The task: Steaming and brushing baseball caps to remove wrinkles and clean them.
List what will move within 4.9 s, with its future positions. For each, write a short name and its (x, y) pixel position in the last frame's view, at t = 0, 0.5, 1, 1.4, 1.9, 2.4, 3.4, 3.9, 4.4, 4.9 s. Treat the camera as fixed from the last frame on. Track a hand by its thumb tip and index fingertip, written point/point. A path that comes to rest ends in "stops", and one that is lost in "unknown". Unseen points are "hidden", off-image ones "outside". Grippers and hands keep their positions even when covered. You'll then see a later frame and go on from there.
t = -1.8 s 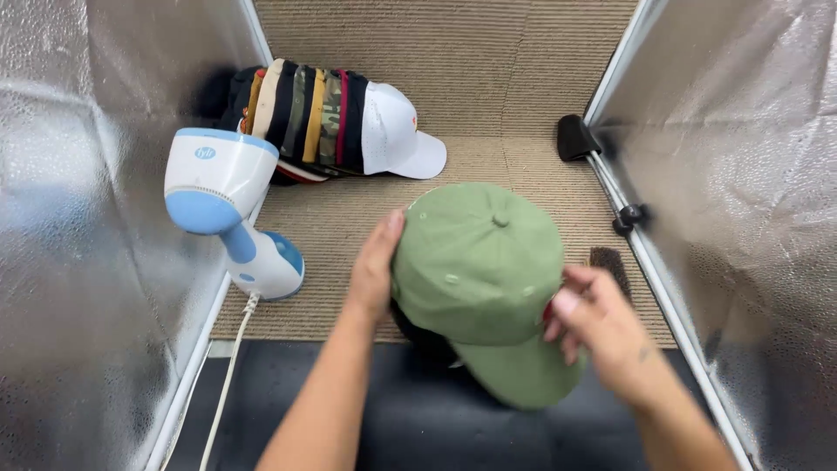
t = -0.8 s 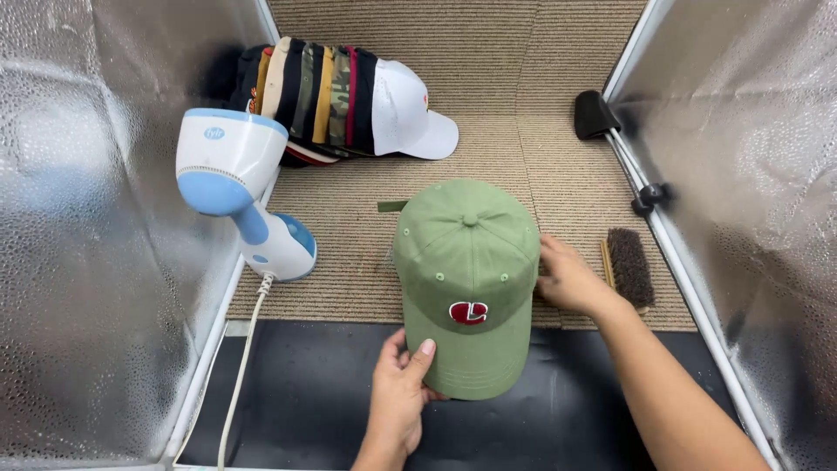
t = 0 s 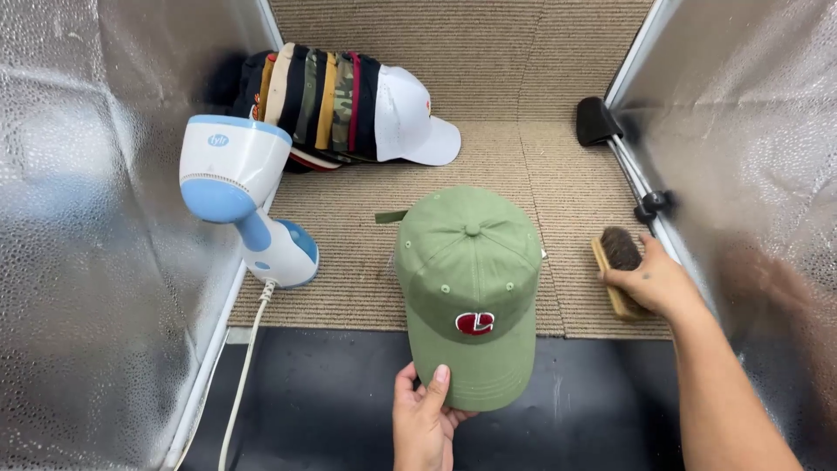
wooden bristle brush: (621, 272) (633, 242) (433, 296) (369, 252) (413, 180) (412, 183) (555, 267) (481, 434) (522, 424) (455, 418)
left hand: (441, 372)/(430, 363) (458, 383)/(450, 362) (455, 385)/(453, 366) (456, 391)/(447, 365) (459, 390)/(452, 369) (462, 396)/(447, 372) (453, 379)/(452, 358) (432, 382)/(446, 367) (424, 382)/(440, 367) (449, 393)/(454, 375)
right hand: (604, 275)/(627, 243) (680, 221)/(641, 207) (465, 304)/(461, 283) (402, 270)/(432, 245) (428, 185)/(453, 182) (399, 193)/(426, 196) (574, 256)/(573, 222) (506, 453)/(496, 414) (535, 451)/(529, 409) (473, 407)/(462, 366)

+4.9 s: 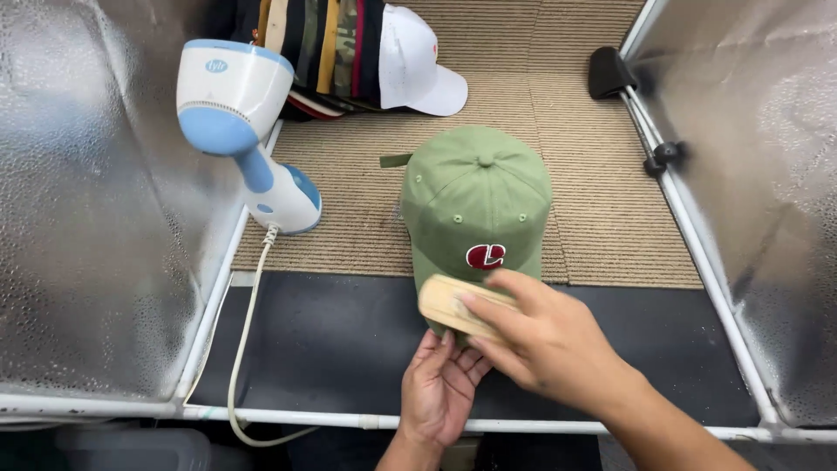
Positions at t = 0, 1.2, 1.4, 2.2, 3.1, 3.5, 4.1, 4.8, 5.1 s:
green baseball cap with red logo: (476, 228) (475, 231) (473, 242) (491, 344) (485, 330) (481, 325) (480, 326) (472, 317) (473, 325)
wooden bristle brush: (468, 310) (425, 259) (516, 151) (601, 310) (539, 208) (509, 208) (526, 191) (577, 312) (491, 260)
left hand: (451, 334)/(456, 316) (462, 345)/(456, 330) (457, 341)/(454, 341) (455, 381)/(404, 312) (432, 407)/(423, 386) (434, 411)/(424, 388) (427, 404)/(417, 386) (430, 397)/(423, 382) (428, 405)/(418, 383)
right hand: (476, 340)/(466, 300) (444, 281)/(441, 264) (517, 191)/(534, 157) (634, 307)/(606, 297) (550, 204)/(531, 184) (512, 207)/(501, 197) (540, 184)/(527, 175) (594, 305)/(577, 298) (509, 285)/(502, 246)

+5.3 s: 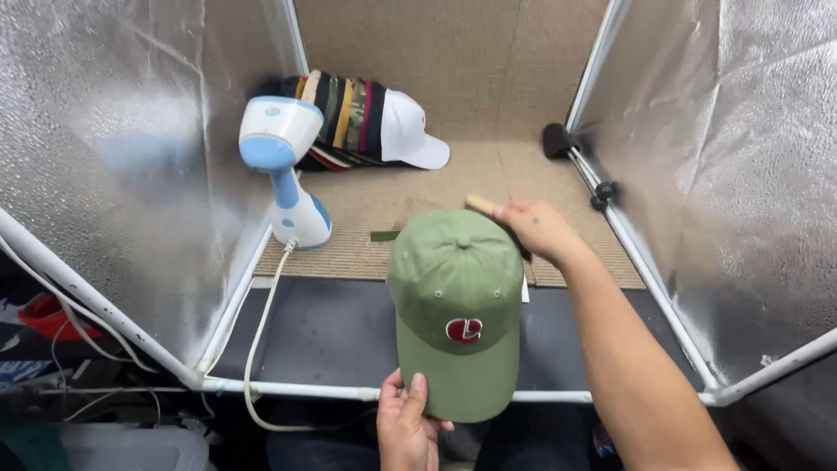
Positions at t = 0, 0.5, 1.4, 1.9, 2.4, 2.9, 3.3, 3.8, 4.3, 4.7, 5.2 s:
wooden bristle brush: (493, 216) (509, 214) (528, 280) (524, 267) (546, 253) (499, 219) (472, 210) (508, 218) (533, 192) (433, 230) (433, 192)
left hand: (417, 378)/(409, 368) (417, 378)/(406, 368) (413, 374)/(403, 360) (411, 374)/(401, 357) (413, 370)/(398, 355) (412, 373)/(398, 357) (413, 375)/(401, 360) (412, 372)/(403, 356) (379, 353)/(344, 328) (472, 266)/(401, 208) (439, 222)/(421, 195)
right hand: (498, 210)/(499, 230) (526, 209)/(519, 198) (539, 264)/(526, 276) (529, 259)/(518, 267) (564, 257)/(562, 242) (509, 218)/(510, 227) (461, 201)/(474, 227) (524, 208)/(527, 232) (541, 208)/(560, 176) (454, 312)/(459, 296) (473, 298)/(497, 268)

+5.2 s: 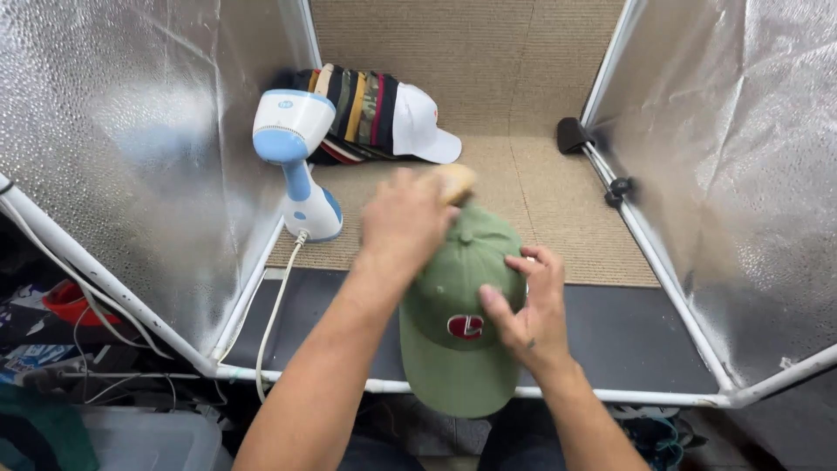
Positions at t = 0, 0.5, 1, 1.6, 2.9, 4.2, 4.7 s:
green baseball cap with red logo: (463, 309) (458, 299) (470, 304) (474, 307) (471, 305) (470, 297) (469, 292)
wooden bristle brush: (447, 184) (376, 254) (419, 221) (470, 233) (412, 280) (601, 262) (601, 262)
left hand: (452, 214)/(435, 187) (399, 232)/(375, 234) (426, 244)/(403, 212) (473, 262)/(464, 227) (437, 333)/(397, 302) (426, 260)/(395, 267) (427, 217)/(406, 233)
right hand: (485, 291)/(511, 261) (474, 291)/(516, 257) (490, 285)/(530, 253) (516, 252)/(529, 247) (425, 307)/(412, 275) (513, 250)/(522, 246) (507, 208)/(509, 223)

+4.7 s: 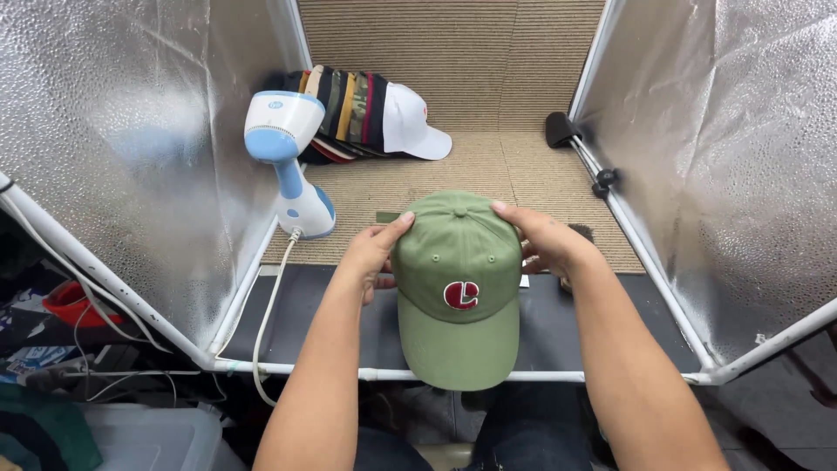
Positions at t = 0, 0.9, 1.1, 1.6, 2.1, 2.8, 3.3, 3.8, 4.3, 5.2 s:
green baseball cap with red logo: (458, 285) (456, 277) (460, 267) (458, 217) (462, 212) (471, 274) (467, 305) (459, 333) (480, 335) (471, 322)
left hand: (415, 213)/(397, 229) (412, 240)/(395, 256) (414, 228)/(397, 247) (427, 181)/(410, 198) (435, 179)/(407, 194) (404, 233)/(377, 234) (473, 270)/(467, 257) (473, 237)/(469, 234) (410, 246)/(399, 234) (403, 299)/(417, 296)
right hand: (492, 202)/(496, 217) (482, 225)/(497, 223) (491, 212)/(503, 209) (484, 182)/(496, 171) (491, 185)/(503, 172) (526, 203)/(519, 205) (519, 243)/(511, 247) (505, 283)/(487, 265) (529, 280)/(524, 254) (541, 294)/(513, 272)

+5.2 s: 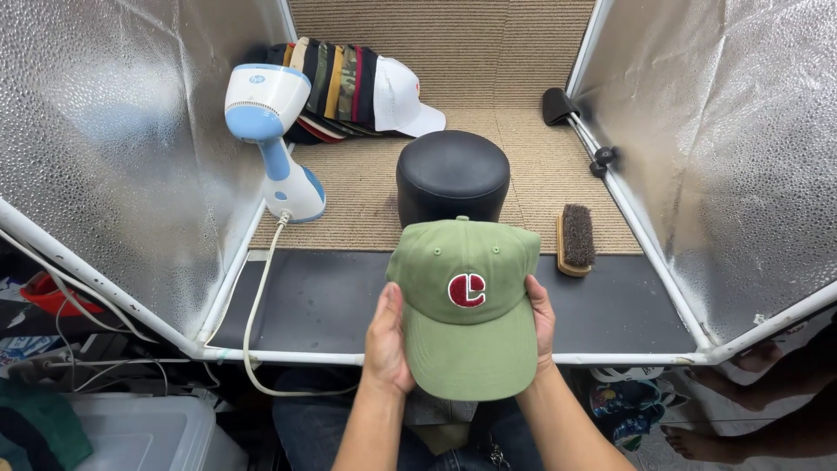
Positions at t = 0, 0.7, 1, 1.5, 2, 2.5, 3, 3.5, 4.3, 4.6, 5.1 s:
green baseball cap with red logo: (466, 306) (473, 326) (467, 320) (445, 341) (286, 456) outside outside outside outside hidden hidden
black padded hat form: (452, 181) (452, 181) (452, 181) (452, 181) (452, 181) (452, 181) (452, 181) (452, 181) (452, 181) (452, 181) (329, 208)
left hand: (395, 284)/(410, 280) (414, 307)/(425, 281) (408, 308)/(417, 282) (371, 324)/(384, 289) (229, 459)/(254, 405) outside outside outside outside unknown
right hand: (536, 278)/(508, 255) (580, 247)/(516, 220) (524, 231)/(509, 219) (502, 267)/(486, 259) (268, 381)/(256, 352) outside outside outside outside outside (318, 174)/(313, 169)

